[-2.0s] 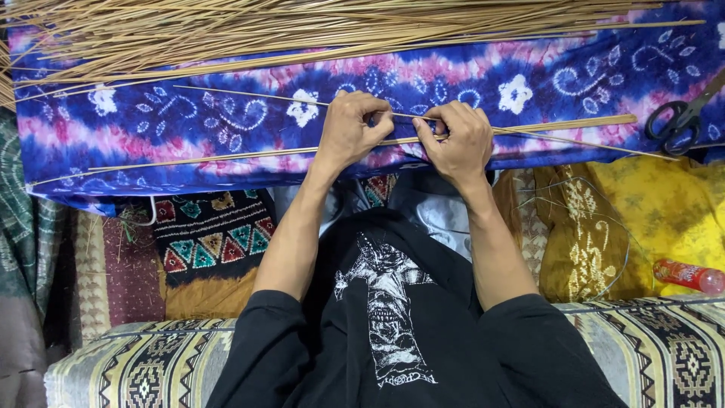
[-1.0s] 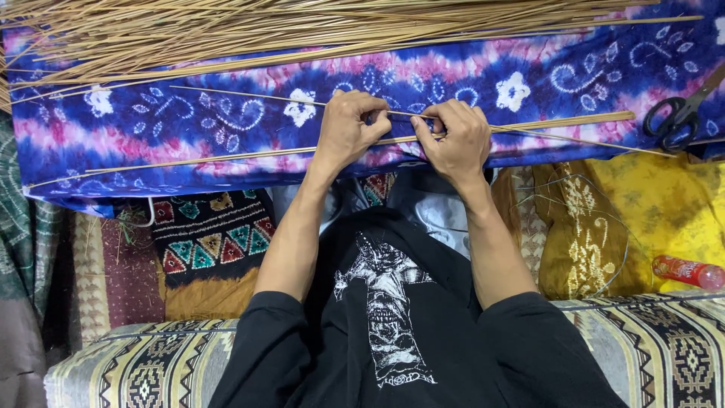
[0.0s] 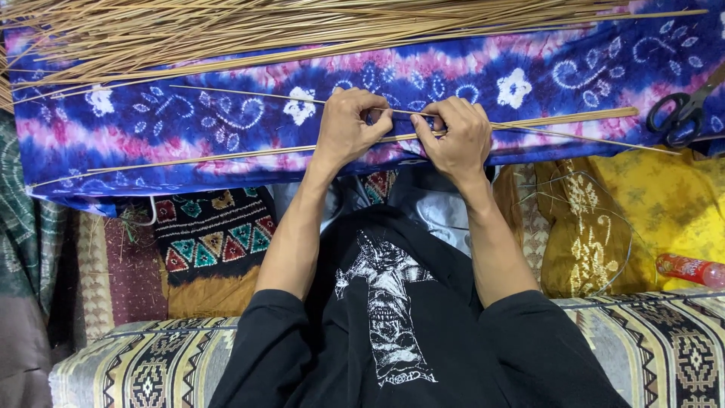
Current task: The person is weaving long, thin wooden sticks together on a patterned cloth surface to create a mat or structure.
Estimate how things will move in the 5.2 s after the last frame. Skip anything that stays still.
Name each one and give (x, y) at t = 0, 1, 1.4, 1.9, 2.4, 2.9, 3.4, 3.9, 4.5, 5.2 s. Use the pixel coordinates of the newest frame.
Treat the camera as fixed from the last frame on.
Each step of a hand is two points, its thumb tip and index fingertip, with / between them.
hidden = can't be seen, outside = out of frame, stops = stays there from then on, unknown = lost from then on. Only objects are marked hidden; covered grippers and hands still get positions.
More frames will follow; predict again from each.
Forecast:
left hand: (390, 113)/(387, 113) (388, 112)/(388, 113) (378, 111)/(388, 110) (387, 123)/(366, 111) (385, 110)/(365, 117) (385, 110)/(363, 117) (385, 110)/(365, 117) stops

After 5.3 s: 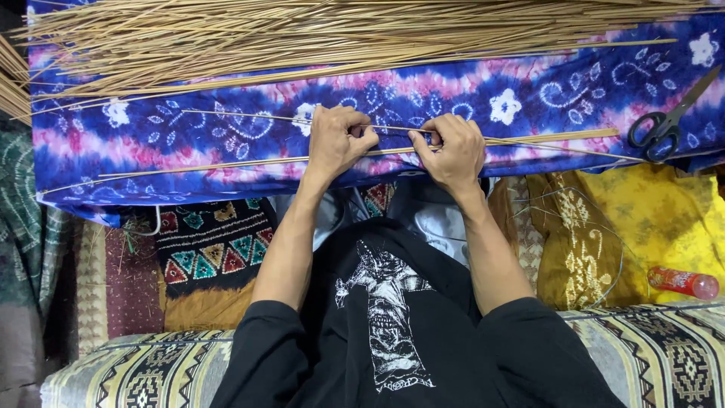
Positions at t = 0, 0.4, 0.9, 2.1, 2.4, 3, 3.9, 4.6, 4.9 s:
right hand: (410, 132)/(423, 133) (410, 132)/(423, 133) (410, 131)/(424, 132) (382, 128)/(392, 131) stops

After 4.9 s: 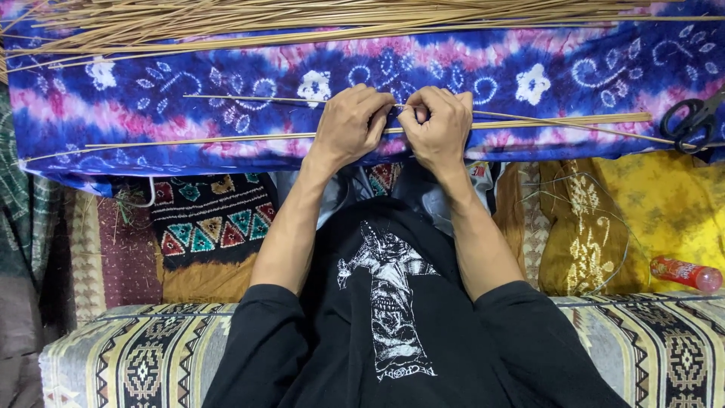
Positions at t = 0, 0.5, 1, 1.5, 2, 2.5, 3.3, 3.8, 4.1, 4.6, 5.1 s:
right hand: (404, 105)/(409, 112) (405, 106)/(408, 112) (406, 108)/(406, 110) (404, 108)/(404, 111) (408, 108)/(406, 111) (412, 109)/(406, 111) (401, 109)/(405, 113) (407, 110)/(405, 112) (406, 111)/(406, 113) (412, 110)/(407, 104) (429, 91)/(420, 106)

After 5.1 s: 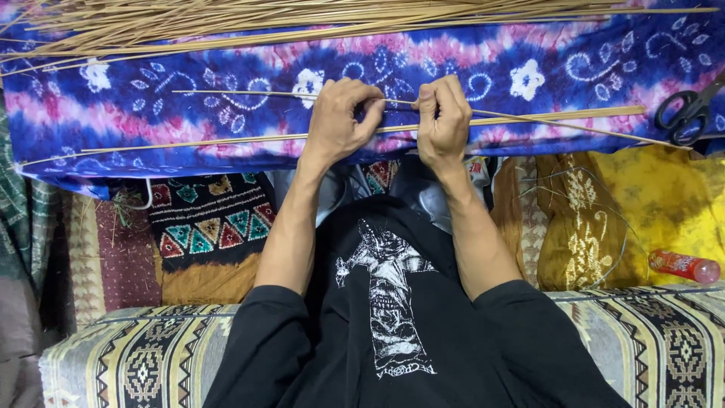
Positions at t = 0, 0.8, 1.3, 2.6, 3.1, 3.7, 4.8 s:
right hand: (426, 86)/(418, 101) (392, 97)/(396, 96) (393, 97)/(397, 98) (391, 99)/(393, 97) (391, 99)/(394, 96) stops

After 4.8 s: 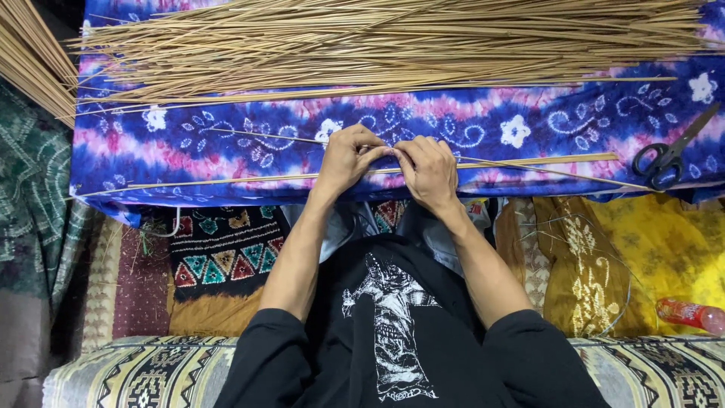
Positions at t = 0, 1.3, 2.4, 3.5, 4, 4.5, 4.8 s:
long thin wooden stick: (432, 154) (378, 154) stops
left hand: (388, 150)/(385, 147) (361, 160)/(363, 157) (375, 157)/(375, 160) (373, 157)/(377, 157) (375, 160)/(376, 158) (370, 161)/(378, 155) (369, 163)/(378, 155)
right hand: (394, 150)/(396, 149) (374, 153)/(375, 154) (387, 152)/(388, 153) stops

